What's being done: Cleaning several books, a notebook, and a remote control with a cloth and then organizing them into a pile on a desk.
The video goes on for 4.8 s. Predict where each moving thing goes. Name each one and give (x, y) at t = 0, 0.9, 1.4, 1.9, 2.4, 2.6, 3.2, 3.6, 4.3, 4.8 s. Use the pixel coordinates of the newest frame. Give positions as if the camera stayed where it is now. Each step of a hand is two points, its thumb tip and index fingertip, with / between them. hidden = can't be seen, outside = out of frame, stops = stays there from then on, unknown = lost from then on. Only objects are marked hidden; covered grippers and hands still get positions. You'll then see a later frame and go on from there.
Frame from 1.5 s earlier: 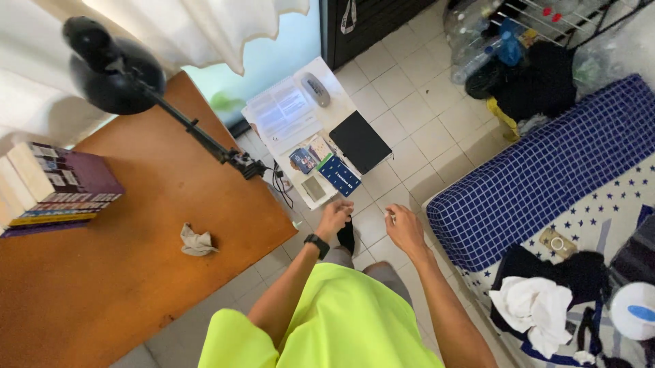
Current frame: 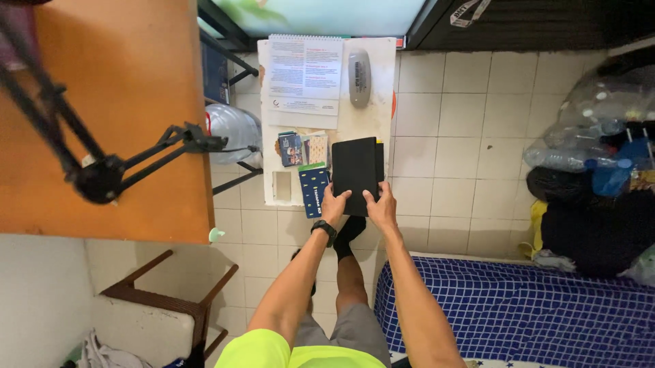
black Samsung notebook: (354, 175) (52, 324) outside outside outside outside outside outside outside outside
small grey cloth: (62, 189) (62, 189) (62, 192) outside outside outside outside outside outside outside
left hand: (349, 191)/(330, 182) (42, 326)/(70, 299) outside outside outside outside outside outside outside outside
right hand: (364, 191)/(377, 183) (115, 308)/(133, 292) (68, 207)/(79, 195) outside outside outside outside outside outside outside

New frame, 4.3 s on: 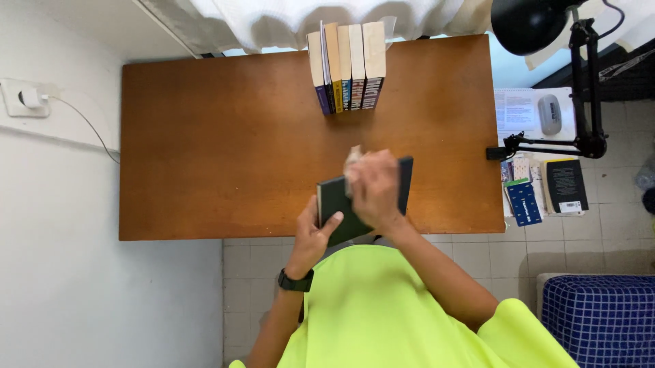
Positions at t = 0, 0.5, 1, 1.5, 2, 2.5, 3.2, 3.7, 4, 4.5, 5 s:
black Samsung notebook: (360, 202) (374, 214) (352, 195) (329, 176) (348, 190) (357, 203) (318, 178) (353, 195) (344, 190) (351, 182) (332, 182)
small grey cloth: (353, 164) (353, 151) (384, 148) (334, 191) (336, 185) (345, 154) (353, 183) (369, 185) (377, 186) (324, 211) (362, 188)
left hand: (341, 214)/(337, 202) (353, 226)/(353, 202) (342, 218)/(334, 192) (319, 203)/(342, 185) (292, 203)/(338, 181) (336, 234)/(343, 202) (321, 193)/(317, 180) (336, 211)/(340, 197) (330, 206)/(336, 191) (302, 206)/(333, 206) (312, 188)/(337, 177)
right hand: (353, 174)/(355, 163) (352, 154)/(353, 140) (381, 145)/(386, 133) (333, 210)/(330, 184) (332, 206)/(328, 174) (350, 161)/(354, 131) (357, 195)/(357, 172) (382, 167)/(374, 164) (362, 189)/(364, 176) (334, 235)/(330, 200) (376, 206)/(366, 184)

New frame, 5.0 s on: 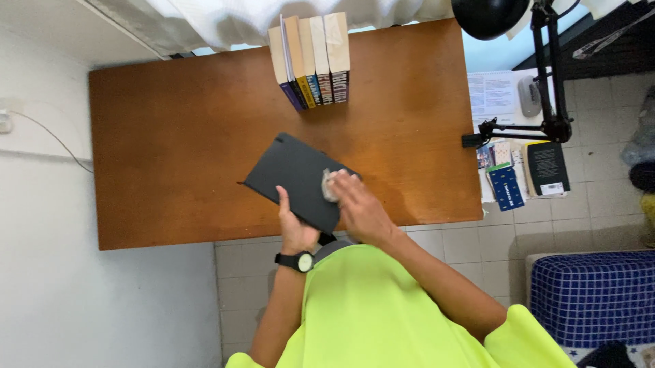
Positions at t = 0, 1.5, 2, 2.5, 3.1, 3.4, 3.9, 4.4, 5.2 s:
black Samsung notebook: (299, 182) (249, 103) (254, 79) (265, 83) (264, 75) (262, 74) (260, 67) (276, 92) (276, 92)
small grey cloth: (331, 185) (393, 186) stops
left hand: (278, 189)/(305, 175) (256, 132)/(264, 133) (262, 112)/(270, 110) (253, 83)/(255, 82) (254, 73)/(259, 74) (253, 72)/(259, 73) (253, 80)/(256, 78) (295, 172)/(298, 169) (510, 272)/(507, 266)
right hand: (343, 203)/(331, 181) (251, 114)/(257, 101) (249, 100)/(257, 79) (273, 118)/(284, 115) (268, 111)/(273, 117) (267, 108)/(270, 111) (265, 107)/(272, 104) (338, 177)/(337, 171) (553, 279)/(551, 274)

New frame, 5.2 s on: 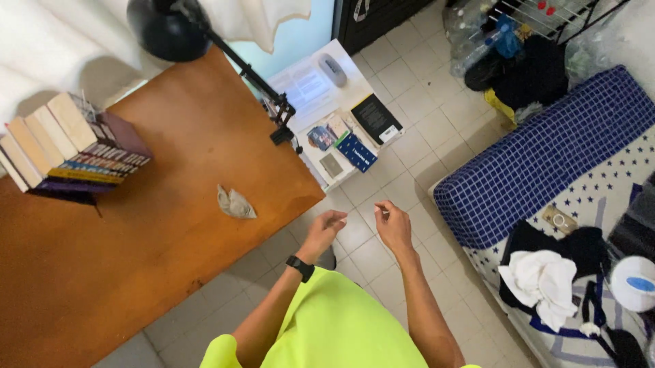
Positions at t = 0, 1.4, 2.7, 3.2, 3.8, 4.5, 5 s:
small grey cloth: (234, 203) (234, 203) (234, 203) (234, 187) (111, 257) (37, 323) (30, 284)
black Three Days paperback: (377, 120) (374, 119) (282, 268) (198, 294) (137, 258) (23, 295) (11, 288)
left hand: (343, 221)/(345, 217) (387, 137)/(366, 144) (272, 281)/(269, 267) (176, 317)/(189, 292) (105, 278)/(124, 254) outside/(14, 298) outside/(9, 265)
right hand: (376, 208)/(376, 204) (387, 127)/(392, 115) (310, 230)/(306, 217) (236, 208)/(226, 196) (96, 270)/(83, 275) (22, 336)/outside (6, 300)/outside

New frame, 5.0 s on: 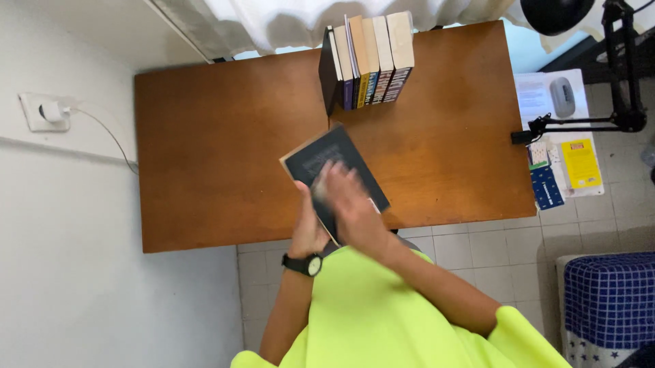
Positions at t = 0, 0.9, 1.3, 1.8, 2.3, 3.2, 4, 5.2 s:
small grey cloth: (323, 184) (357, 190) (385, 144) (408, 140) (362, 161) (349, 219) (361, 149) (373, 163)
black Three Days paperback: (334, 184) (367, 209) (362, 197) (370, 201) (377, 208) (337, 181) (370, 208) (343, 172)
left hand: (295, 183)/(333, 164) (365, 212)/(361, 202) (351, 204)/(350, 189) (353, 207)/(353, 194) (373, 215)/(372, 206) (318, 189)/(344, 174) (345, 195)/(361, 205) (334, 178)/(325, 174)
right hand: (341, 194)/(340, 163) (370, 171)/(364, 171) (396, 150)/(384, 168) (415, 142)/(408, 148) (364, 171)/(370, 174) (356, 221)/(353, 191) (369, 157)/(374, 125) (379, 172)/(389, 143)

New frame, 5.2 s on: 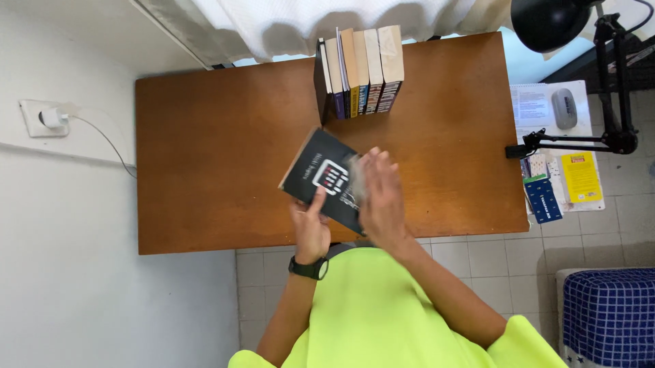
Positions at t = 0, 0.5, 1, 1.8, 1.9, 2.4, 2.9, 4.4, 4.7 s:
small grey cloth: (356, 178) (396, 154) (376, 159) (395, 186) (396, 195) (390, 191) (395, 193) stops
black Three Days paperback: (331, 184) (356, 198) (370, 223) (355, 186) (349, 187) (341, 191) (315, 175) (312, 95) (312, 95)
left hand: (320, 190)/(313, 185) (331, 230)/(335, 208) (360, 233)/(358, 217) (350, 203)/(339, 189) (345, 201)/(333, 190) (343, 204)/(327, 196) (319, 190)/(306, 184) (305, 99)/(297, 96) (304, 97)/(297, 96)
right hand: (364, 186)/(373, 158) (392, 148)/(390, 160) (373, 177)/(376, 165) (393, 197)/(385, 200) (395, 203)/(391, 208) (398, 206)/(400, 183) (333, 214)/(327, 187) (315, 124)/(310, 126) (311, 125)/(314, 124)

